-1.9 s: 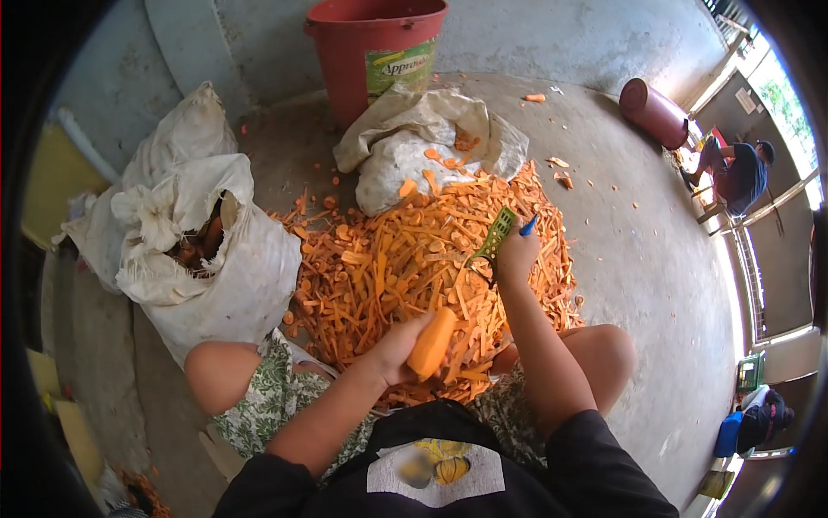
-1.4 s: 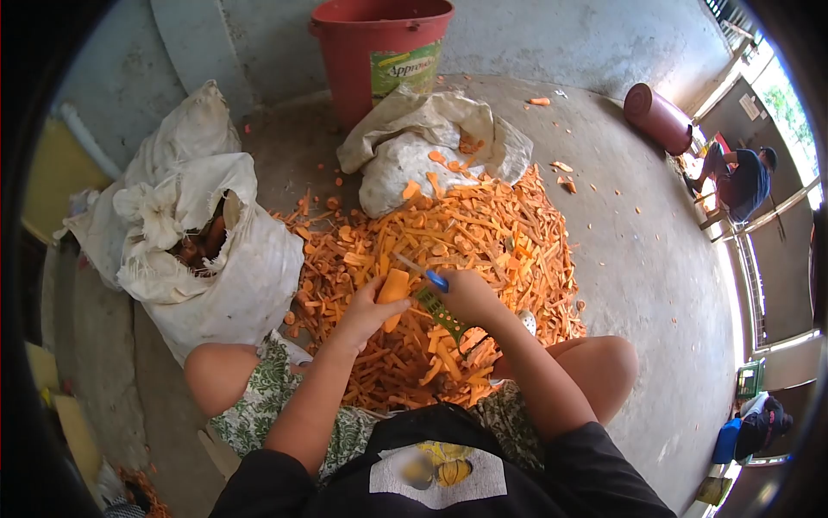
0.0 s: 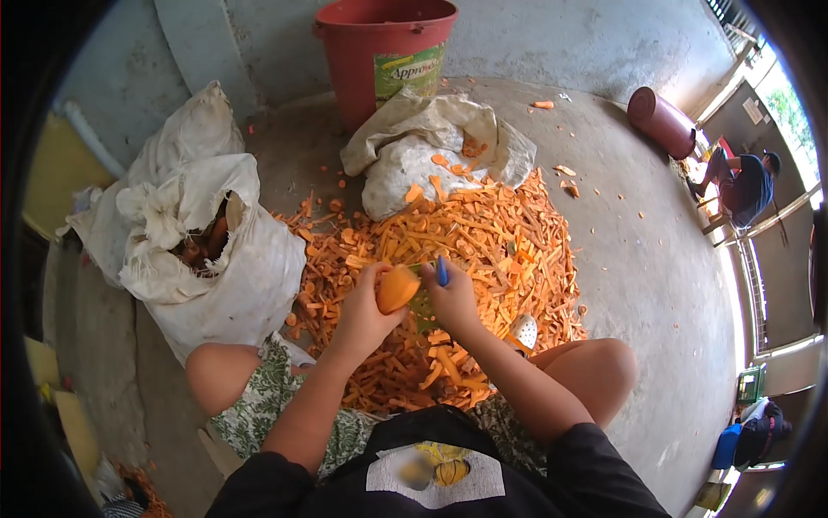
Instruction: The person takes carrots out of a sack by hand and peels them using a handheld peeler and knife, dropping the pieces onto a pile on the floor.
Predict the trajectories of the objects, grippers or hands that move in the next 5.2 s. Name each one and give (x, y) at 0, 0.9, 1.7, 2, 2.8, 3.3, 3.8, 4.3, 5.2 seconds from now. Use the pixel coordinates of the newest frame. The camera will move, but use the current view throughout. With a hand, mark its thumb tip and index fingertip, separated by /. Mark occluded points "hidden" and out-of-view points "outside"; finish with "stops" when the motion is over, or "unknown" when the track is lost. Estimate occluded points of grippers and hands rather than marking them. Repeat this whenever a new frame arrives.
thick peeled carrot: (397, 289) (393, 300) (383, 329) (376, 400) hidden hidden hidden hidden hidden
blue-handled knife: (441, 269) (418, 293) (473, 252) (491, 262) (524, 250) (526, 252) (492, 250) (474, 239) (474, 251)
green grater-style peeler: (424, 311) (436, 330) (471, 290) (498, 314) (519, 302) (517, 300) (489, 290) (472, 271) (473, 281)
left hand: (406, 304)/(391, 276) (405, 317)/(404, 292) (396, 349)/(392, 317) (377, 410)/(374, 377) (242, 429)/(228, 408) (181, 357)/(175, 347) (218, 222)/(219, 218) (217, 229)/(218, 219) (222, 234)/(222, 226)
right hand: (424, 269)/(426, 277) (431, 301)/(433, 296) (471, 262)/(480, 274) (493, 277)/(504, 285) (517, 263)/(528, 271) (516, 259)/(526, 268) (486, 256)/(498, 263) (467, 245)/(480, 252) (469, 257)/(481, 262)

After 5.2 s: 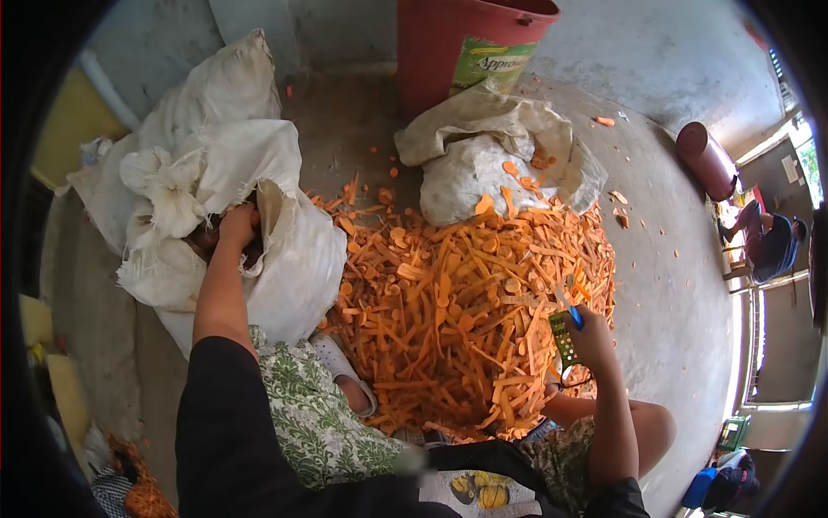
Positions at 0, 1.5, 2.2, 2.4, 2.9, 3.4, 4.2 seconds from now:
blue-handled knife: (572, 311) (542, 292) (541, 294) (538, 293) (519, 301) (523, 306) (532, 303)
green grater-style peeler: (565, 343) (514, 340) (514, 345) (516, 341) (504, 348) (503, 355) (502, 345)
left hand: (252, 222)/(252, 212) (256, 243)/(261, 252) (268, 242)/(267, 242) (264, 254)/(263, 244) (237, 268)/(237, 267) (243, 262)/(239, 263) (243, 263)/(238, 263)
right hand: (567, 318)/(576, 323) (502, 318)/(513, 318) (506, 322)/(508, 315) (506, 314)/(515, 312) (491, 323)/(500, 329) (492, 328)/(501, 333) (496, 333)/(505, 301)

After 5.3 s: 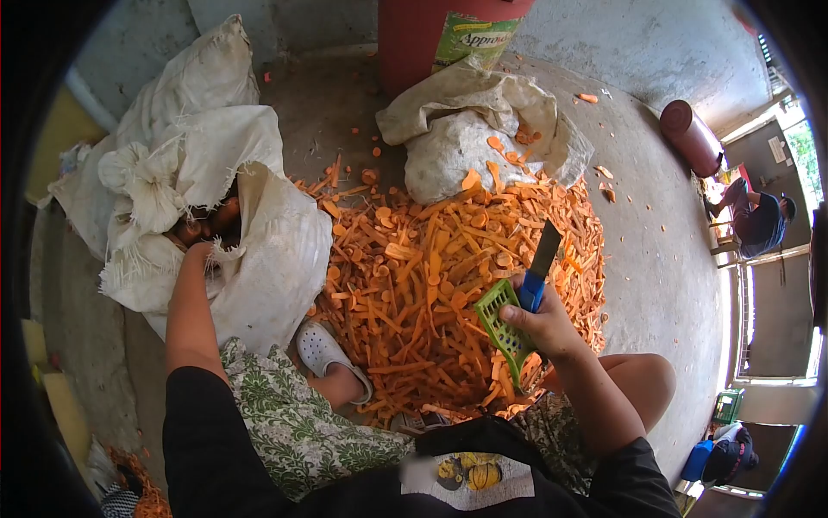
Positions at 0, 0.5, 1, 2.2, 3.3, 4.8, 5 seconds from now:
short orange carrot: hidden hidden hidden (523, 355) (534, 382) (476, 365) (446, 357)
blue-handled knife: (536, 276) (536, 276) (536, 279) (641, 285) (614, 279) (747, 395) (645, 408)
green grater-style peeler: (506, 329) (506, 329) (505, 330) (583, 314) (576, 297) (730, 383) (625, 416)
left hand: (222, 253)/(218, 254) (222, 254)/(217, 254) (220, 248)/(216, 248) (524, 309)/(547, 322) (536, 347)/(548, 362) (474, 328)/(492, 347) (441, 323)/(460, 342)
right hand: (500, 310)/(494, 291) (501, 311)/(494, 293) (501, 317)/(495, 300) (618, 279)/(602, 295) (607, 274)/(599, 280) (748, 379)/(740, 371) (639, 409)/(641, 406)

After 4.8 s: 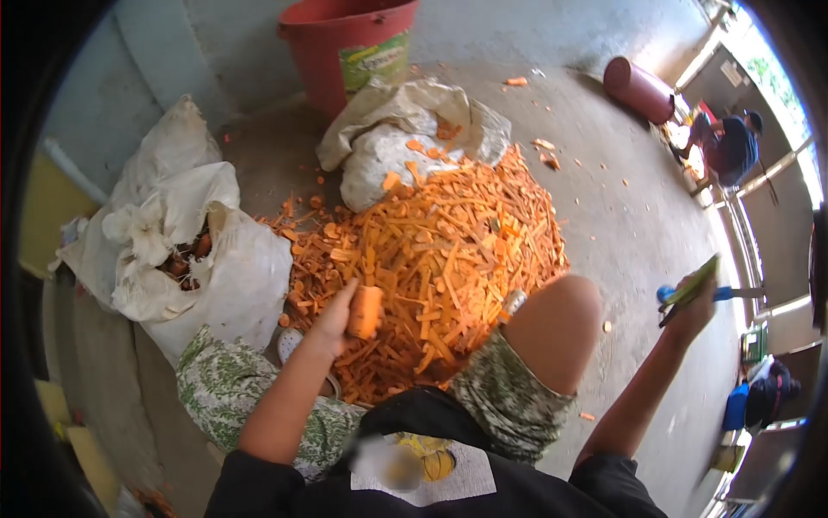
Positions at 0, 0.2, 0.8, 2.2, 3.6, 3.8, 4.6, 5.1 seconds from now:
short orange carrot: (366, 312) (350, 314) (343, 341) (351, 344) (351, 346) (350, 349) (353, 344) (361, 338)
blue-handled knife: (721, 294) (628, 356) hidden hidden hidden hidden hidden (566, 390)
green grater-style peeler: (690, 287) (607, 369) hidden hidden hidden hidden hidden hidden
left hand: (353, 279)/(380, 296) (339, 285)/(361, 300) (335, 314)/(351, 328) (345, 320)/(359, 335) (344, 320)/(358, 336) (343, 323)/(356, 338) (348, 319)/(359, 333) (358, 313)/(369, 323)
right hand: (713, 274)/(698, 270) (620, 358)/(622, 355) (527, 403)/(528, 397) unknown

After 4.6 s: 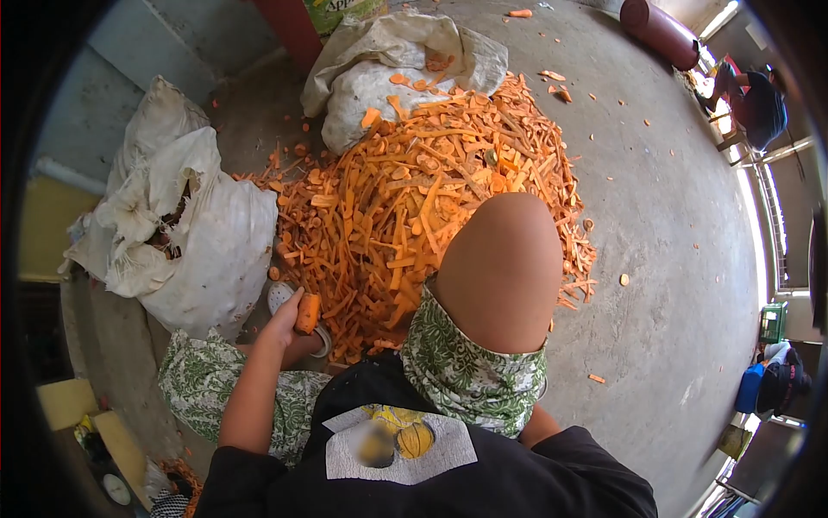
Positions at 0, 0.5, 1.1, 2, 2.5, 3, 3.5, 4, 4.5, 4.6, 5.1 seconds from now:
short orange carrot: (308, 312) (313, 306) (303, 318) (340, 309) (348, 322) stops
blue-handled knife: hidden (551, 356) (705, 204) (345, 185) (359, 218) (343, 229) (348, 239) (349, 234) (357, 231) (350, 224) (347, 239)
green grater-style peeler: hidden hidden (682, 175) (318, 259) (339, 270) (326, 281) (328, 285) (325, 280) (335, 277) (335, 277) (326, 282)
left hand: (300, 286)/(315, 300) (308, 280)/(322, 289) (296, 291)/(310, 300) (319, 269)/(344, 278) (329, 280)/(360, 292) (333, 271)/(360, 286) (341, 277)/(365, 291) (328, 273)/(353, 281) (332, 274)/(358, 284) (331, 277)/(357, 286) (331, 272)/(355, 280)

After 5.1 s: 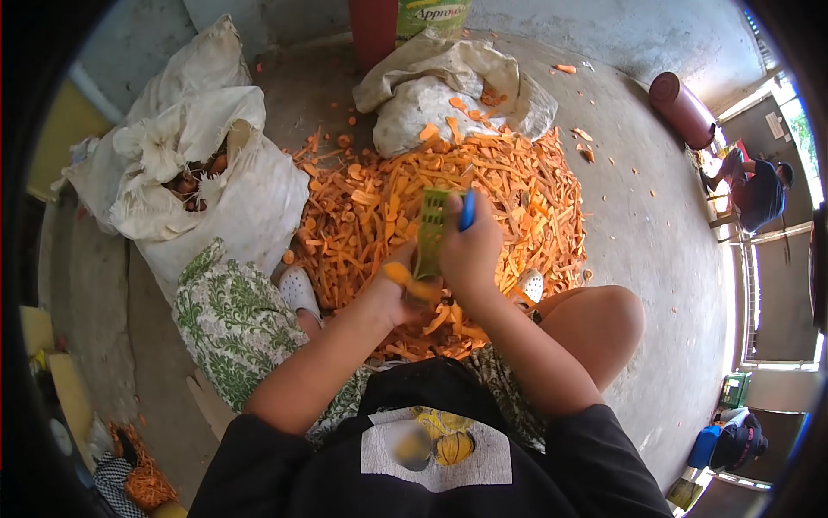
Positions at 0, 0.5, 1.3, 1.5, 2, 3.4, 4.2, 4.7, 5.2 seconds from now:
short orange carrot: (424, 291) (429, 292) (427, 287) (437, 292) (444, 302) (400, 231) (417, 231) (393, 225) (397, 228)
blue-handled knife: (468, 203) (466, 202) (469, 192) (539, 171) (529, 172) (428, 240) (452, 204) (419, 229) (425, 226)
green grater-style peeler: (431, 240) (429, 242) (431, 229) (502, 186) (492, 187) (441, 278) (438, 264) (430, 280) (433, 272)
left hand: (421, 238)/(443, 251) (425, 234)/(449, 248) (424, 238)/(445, 251) (428, 245)/(448, 263) (437, 255)/(462, 278) (412, 251)/(402, 224) (424, 255)/(407, 219) (406, 244)/(395, 216) (406, 243)/(402, 215)
right hand: (457, 195)/(460, 209) (457, 196)/(462, 201) (453, 192)/(458, 201) (518, 168)/(511, 181) (508, 166)/(504, 179) (448, 249)/(450, 245) (433, 216)/(431, 220) (431, 248)/(438, 245) (440, 240)/(446, 238)

